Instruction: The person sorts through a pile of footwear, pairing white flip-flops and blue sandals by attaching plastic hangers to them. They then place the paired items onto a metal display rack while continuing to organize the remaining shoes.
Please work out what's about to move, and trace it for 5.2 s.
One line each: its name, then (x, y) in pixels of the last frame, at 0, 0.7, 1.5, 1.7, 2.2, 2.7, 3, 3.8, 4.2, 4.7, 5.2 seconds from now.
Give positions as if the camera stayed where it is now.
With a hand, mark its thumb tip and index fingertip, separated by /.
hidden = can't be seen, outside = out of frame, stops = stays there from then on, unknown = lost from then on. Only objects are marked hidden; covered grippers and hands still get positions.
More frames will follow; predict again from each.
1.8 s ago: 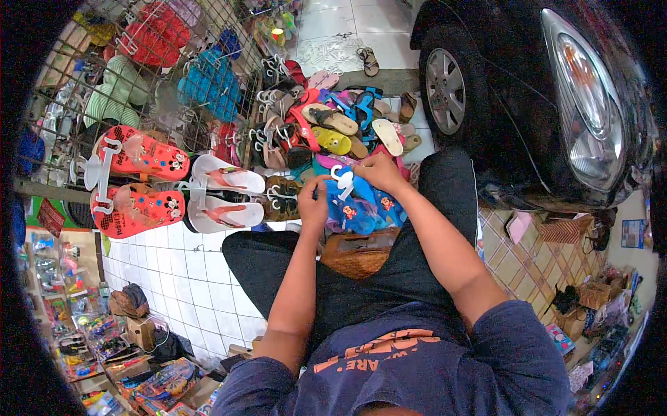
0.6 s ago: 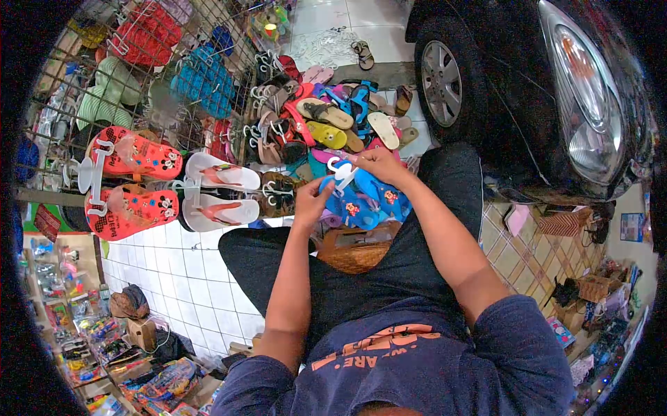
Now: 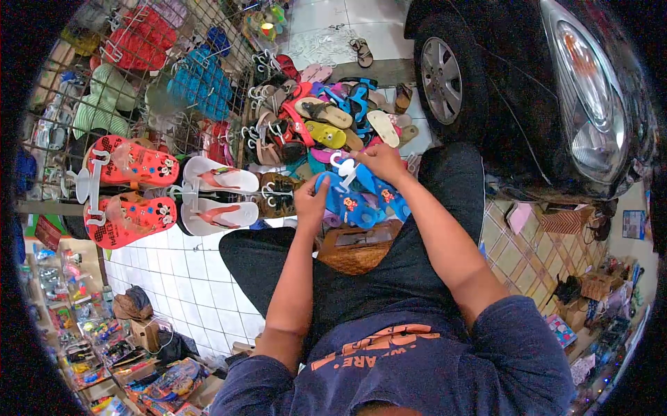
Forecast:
left hand: (329, 179)/(328, 175) (343, 186)/(336, 164) (337, 191)/(336, 170) (329, 180)/(326, 164) (331, 180)/(330, 172) (336, 183)/(333, 174) (335, 184)/(333, 175) (342, 190)/(341, 177) (341, 187)/(340, 175) (335, 181)/(329, 165) (329, 178)/(326, 164)
right hand: (354, 157)/(365, 164) (343, 171)/(346, 174) (348, 162)/(348, 164) (358, 155)/(356, 152) (358, 158)/(356, 153) (353, 165)/(353, 162) (355, 167)/(353, 163) (350, 168)/(350, 162) (354, 174)/(356, 170) (351, 155)/(354, 159) (350, 169)/(352, 163)

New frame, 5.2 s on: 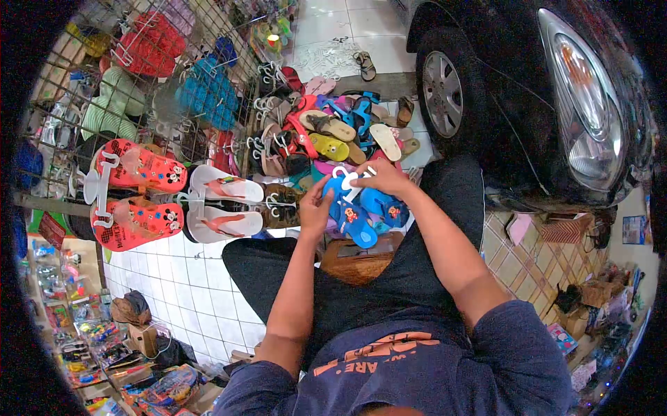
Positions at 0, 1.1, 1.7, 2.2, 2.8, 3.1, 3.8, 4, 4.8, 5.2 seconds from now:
pair of blue children's sandals on a white hanger: (365, 208) (356, 213) (362, 212) (364, 206) (338, 188) (333, 192) (334, 196) (334, 197) (334, 197) (335, 206)
left hand: (334, 190)/(330, 176) (337, 200)/(333, 188) (348, 207)/(350, 194) (346, 197)/(344, 187) (321, 191)/(315, 181) (323, 194)/(319, 184) (343, 206)/(332, 180) (342, 209)/(330, 177) (341, 208)/(319, 175) (334, 202)/(331, 195)
right hand: (354, 181)/(356, 176) (376, 144)/(367, 163) (377, 140)/(368, 158) (364, 146)/(364, 166) (348, 168)/(357, 156) (342, 175)/(354, 157) (342, 180)/(342, 174) (341, 177)/(342, 170) (340, 179)/(342, 173) (340, 194)/(337, 188)

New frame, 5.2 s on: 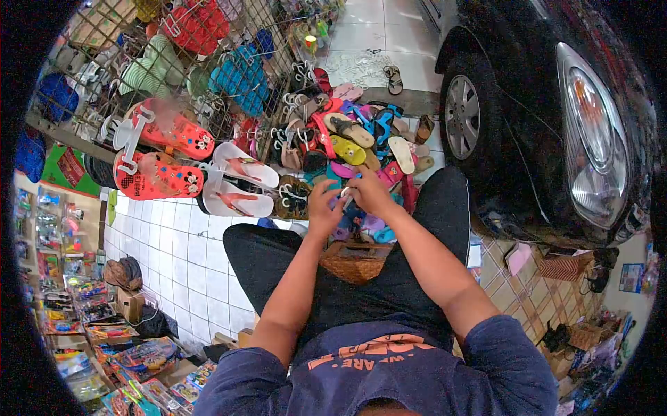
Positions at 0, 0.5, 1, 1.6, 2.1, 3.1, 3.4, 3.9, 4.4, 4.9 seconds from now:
pair of blue children's sandals on a white hanger: (345, 202) (344, 196) (345, 172) (334, 175) (304, 127) (276, 109) (280, 111) (274, 108) stops
left hand: (344, 198)/(342, 191) (345, 190)/(341, 188) (332, 169)/(333, 170) (314, 165)/(314, 161) (265, 153)/(253, 138) (277, 153)/(257, 140) stops
right hand: (351, 192)/(349, 186) (348, 188)/(348, 178) (352, 172)/(354, 182) (324, 165)/(323, 161) (290, 100)/(292, 97) (267, 80)/(270, 79) (268, 81)/(270, 81) (266, 81)/(268, 85) (269, 80)/(270, 85) (262, 89)/(261, 88)

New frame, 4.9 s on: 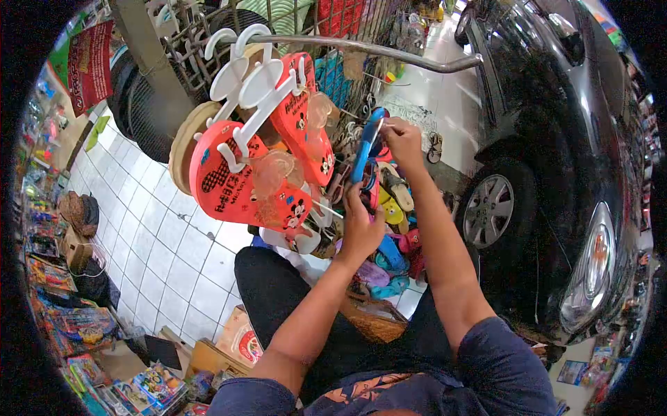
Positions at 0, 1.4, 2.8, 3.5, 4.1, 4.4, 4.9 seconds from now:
pair of blue children's sandals on a white hanger: (367, 147) (329, 137) stops
yellow sandal: (391, 208) (391, 208) (396, 206) (397, 218) (390, 228) stops
left hand: (379, 206)/(362, 182) (378, 225)/(365, 201) (397, 216)/(386, 199) (396, 231)/(389, 218) (389, 258)/(392, 236) (383, 254)/(377, 235) (382, 221)/(374, 213)
right hand: (383, 124)/(380, 122) (412, 241)/(413, 243) (431, 247)/(433, 243) (430, 245)/(429, 241) (430, 245)/(431, 242) (431, 244)/(432, 240) (421, 244)/(422, 237)

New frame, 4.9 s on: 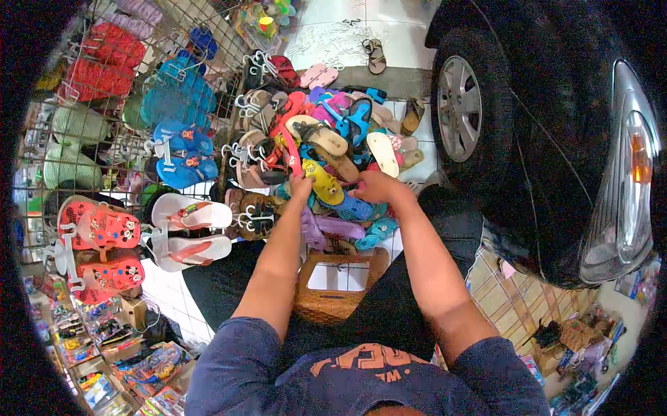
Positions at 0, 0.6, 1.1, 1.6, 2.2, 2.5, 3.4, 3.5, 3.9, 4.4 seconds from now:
coral-red sandal: (292, 157) (311, 158) (312, 196) (277, 266) (324, 278) (316, 261) (332, 243) (334, 243) (315, 228) (303, 220)
left hand: (315, 178)/(307, 170) (334, 167)/(330, 157) (305, 208)/(309, 184) (292, 269)/(294, 246) (334, 299)/(339, 288) (319, 265)/(324, 251) (323, 223)/(332, 226) (323, 225)/(333, 227) (306, 213)/(308, 213) (294, 208)/(296, 205)
right hand: (351, 196)/(357, 182) (350, 191)/(361, 183) (349, 188)/(368, 200) (352, 217)/(370, 222) (333, 261)/(336, 251) (316, 263)/(329, 253) (329, 241)/(340, 230) (330, 240)/(343, 229) (330, 240)/(347, 221) (333, 240)/(348, 225)

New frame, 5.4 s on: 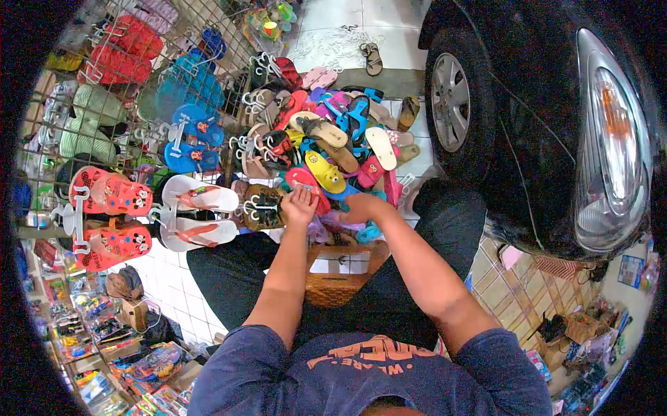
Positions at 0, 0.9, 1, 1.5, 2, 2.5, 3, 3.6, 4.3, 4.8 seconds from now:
beige sandal with dark strap: (319, 129) (319, 130) (320, 129) (321, 133) (326, 184) (333, 224) (315, 200) (316, 143) (314, 148) (314, 148)
left hand: (292, 191)/(300, 183) (322, 147)/(316, 142) (321, 139)/(314, 133) (329, 136)/(326, 128) (329, 186)/(328, 181) (337, 219)/(341, 220) (324, 187)/(323, 191) (308, 153)/(311, 139) (341, 227)/(346, 229) (315, 199)/(314, 192)
right hand: (336, 220)/(352, 212) (330, 212)/(341, 199) (328, 211)/(338, 196) (329, 204)/(340, 196) (332, 213)/(343, 197) (338, 222)/(348, 208) (339, 215)/(351, 202) (340, 207)/(349, 195) stops

